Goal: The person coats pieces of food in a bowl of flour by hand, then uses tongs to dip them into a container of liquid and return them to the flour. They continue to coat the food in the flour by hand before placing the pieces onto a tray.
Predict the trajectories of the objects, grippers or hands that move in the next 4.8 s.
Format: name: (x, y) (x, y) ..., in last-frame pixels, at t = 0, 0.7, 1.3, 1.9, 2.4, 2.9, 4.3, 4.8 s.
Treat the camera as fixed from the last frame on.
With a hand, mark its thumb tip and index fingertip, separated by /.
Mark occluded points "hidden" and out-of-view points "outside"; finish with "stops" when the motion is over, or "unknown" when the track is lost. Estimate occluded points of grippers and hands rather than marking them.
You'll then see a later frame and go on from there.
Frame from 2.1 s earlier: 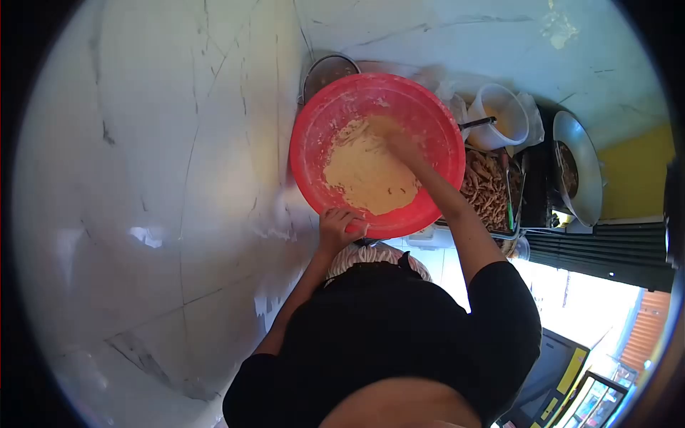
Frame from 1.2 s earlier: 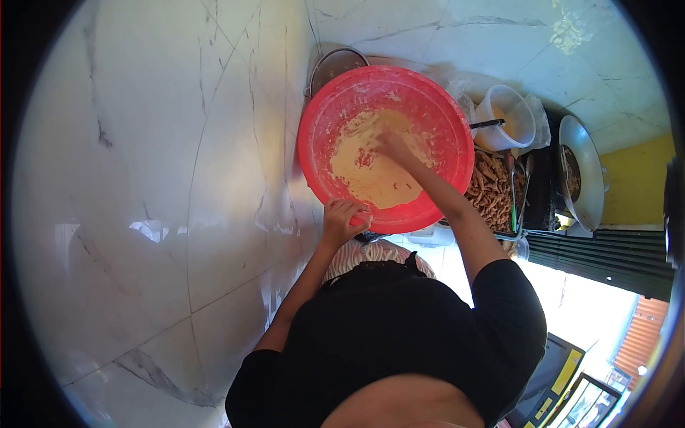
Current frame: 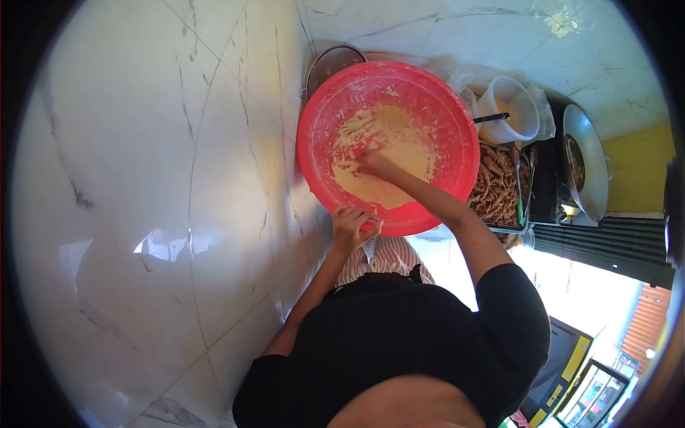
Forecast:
flour-coated piece of food: hidden (397, 154) (411, 149) (409, 150) (367, 148) (352, 151) (375, 185) (388, 147)
left hand: (379, 221)/(373, 221) (375, 119)/(365, 112) (374, 146)/(364, 144) (368, 149)/(354, 154) (364, 162)/(355, 166) (345, 171)/(337, 166) (377, 207)/(370, 199) (355, 173)/(347, 171)
right hand: (360, 170)/(355, 162) (407, 160)/(405, 151) (419, 156)/(420, 148) (417, 155)/(416, 146) (420, 148)/(419, 140) (403, 155)/(398, 144) (383, 187)/(384, 174) (398, 157)/(394, 142)

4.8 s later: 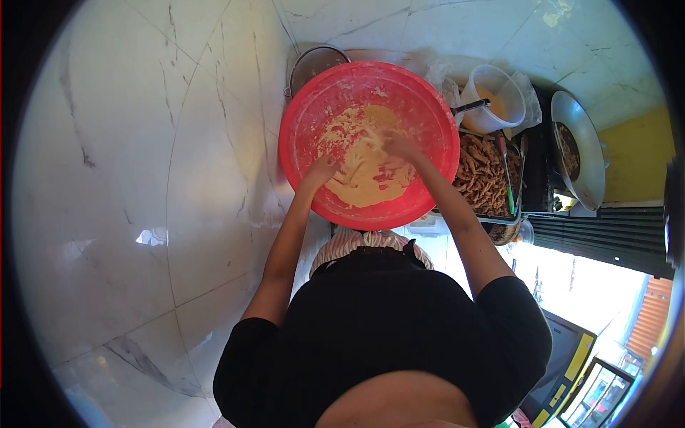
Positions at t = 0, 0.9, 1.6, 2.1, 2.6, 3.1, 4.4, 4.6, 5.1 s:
flour-coated piece of food: (374, 140) (344, 174) (344, 156) (323, 137) (357, 154) (364, 169) hidden hidden (353, 197)
left hand: (340, 164)/(335, 163) (315, 168)/(313, 160) stops
right hand: (382, 148)/(380, 135) (361, 185)/(347, 185) (347, 158)/(343, 164) (331, 136)/(327, 134) (372, 150)/(363, 148) (374, 176)/(370, 170) (343, 201)/(341, 183) (355, 211)/(360, 197) (355, 188)/(357, 190)

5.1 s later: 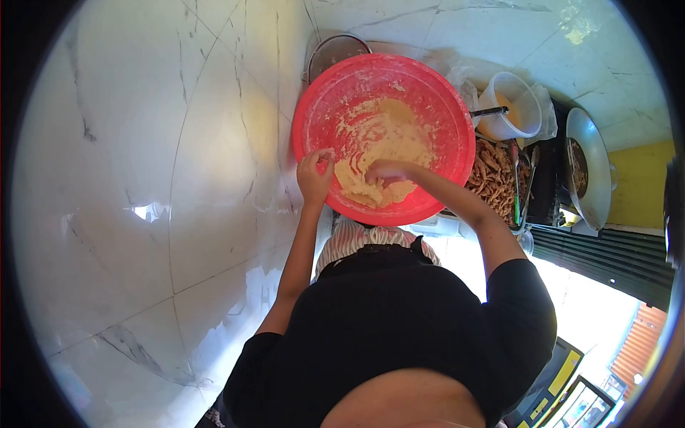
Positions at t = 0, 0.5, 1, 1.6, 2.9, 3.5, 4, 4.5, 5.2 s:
flour-coated piece of food: (362, 189) (360, 182) (358, 174) hidden (363, 189) (358, 188) (355, 187) (341, 150) (360, 191)
right hand: (366, 181)/(366, 183) (356, 191)/(352, 171) (359, 172)/(354, 177) (355, 186)/(345, 173) (374, 199)/(362, 186) (391, 173)/(383, 153) (359, 200)/(362, 182) (345, 149)/(348, 132) (362, 200)/(364, 186)

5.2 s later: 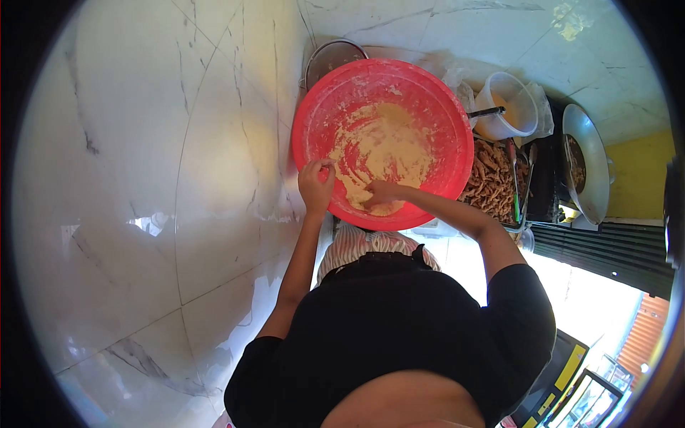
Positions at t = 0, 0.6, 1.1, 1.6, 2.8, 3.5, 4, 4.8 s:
flour-coated piece of food: (361, 196) (340, 164) (366, 191) hidden (347, 169) (350, 170) (351, 171) hidden
left hand: (332, 167)/(331, 163) (332, 167)/(331, 163) (332, 167)/(332, 163) (332, 167)/(332, 163) (332, 168)/(331, 164) (333, 168)/(332, 164) (332, 167)/(331, 163) (348, 181)/(357, 151)
right hand: (363, 205)/(365, 191) (343, 171)/(343, 154) (370, 203)/(365, 193) (365, 142)/(365, 129) (352, 179)/(350, 173) (353, 201)/(347, 181) (358, 184)/(355, 172) (430, 168)/(427, 160)

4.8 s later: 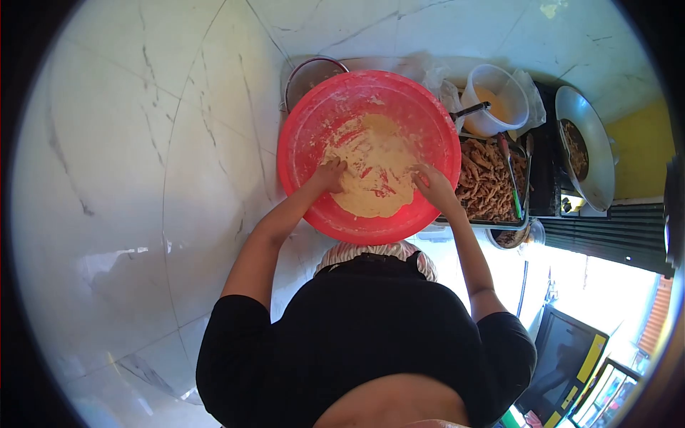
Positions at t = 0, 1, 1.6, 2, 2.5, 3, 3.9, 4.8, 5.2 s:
flour-coated piece of food: hidden hidden (401, 163) (404, 154) (404, 178) (403, 204) hidden (408, 184) (391, 193)
left hand: (340, 197)/(346, 166) (394, 209)/(385, 190) (404, 176)/(400, 170) (399, 164)/(399, 148) (421, 184)/(417, 164) (401, 215)/(397, 203) (359, 192)/(356, 183) (411, 195)/(413, 188) (414, 182)/(417, 165)

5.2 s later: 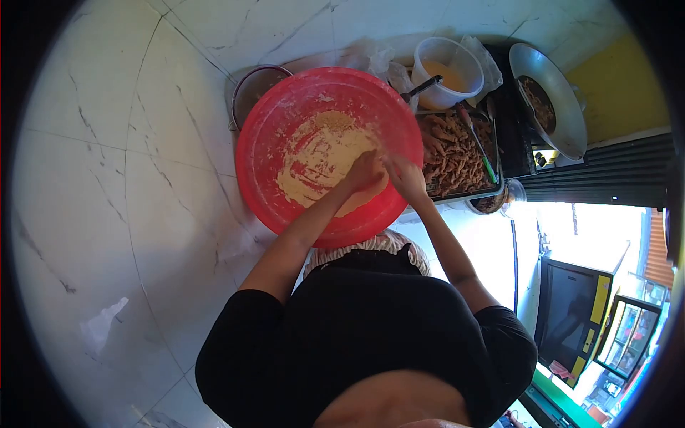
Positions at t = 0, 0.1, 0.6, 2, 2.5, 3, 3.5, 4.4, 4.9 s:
flour-coated piece of food: (358, 188) (354, 191) (334, 208) hidden hidden hidden hidden hidden hidden
left hand: (380, 172)/(380, 154) (377, 185)/(378, 165) (349, 190)/(344, 193) (310, 183)/(304, 170) (347, 192)/(343, 173) (339, 176)/(334, 171) (283, 202)/(280, 193) (273, 203)/(272, 196) (273, 203)/(271, 197)
right hand: (386, 161)/(386, 158) (386, 162)/(386, 159) (382, 163)/(384, 162) (382, 163)/(384, 164) (382, 163)/(385, 164) (379, 165)/(383, 164) (329, 181)/(328, 172) (291, 173)/(288, 171) (308, 130)/(304, 130)

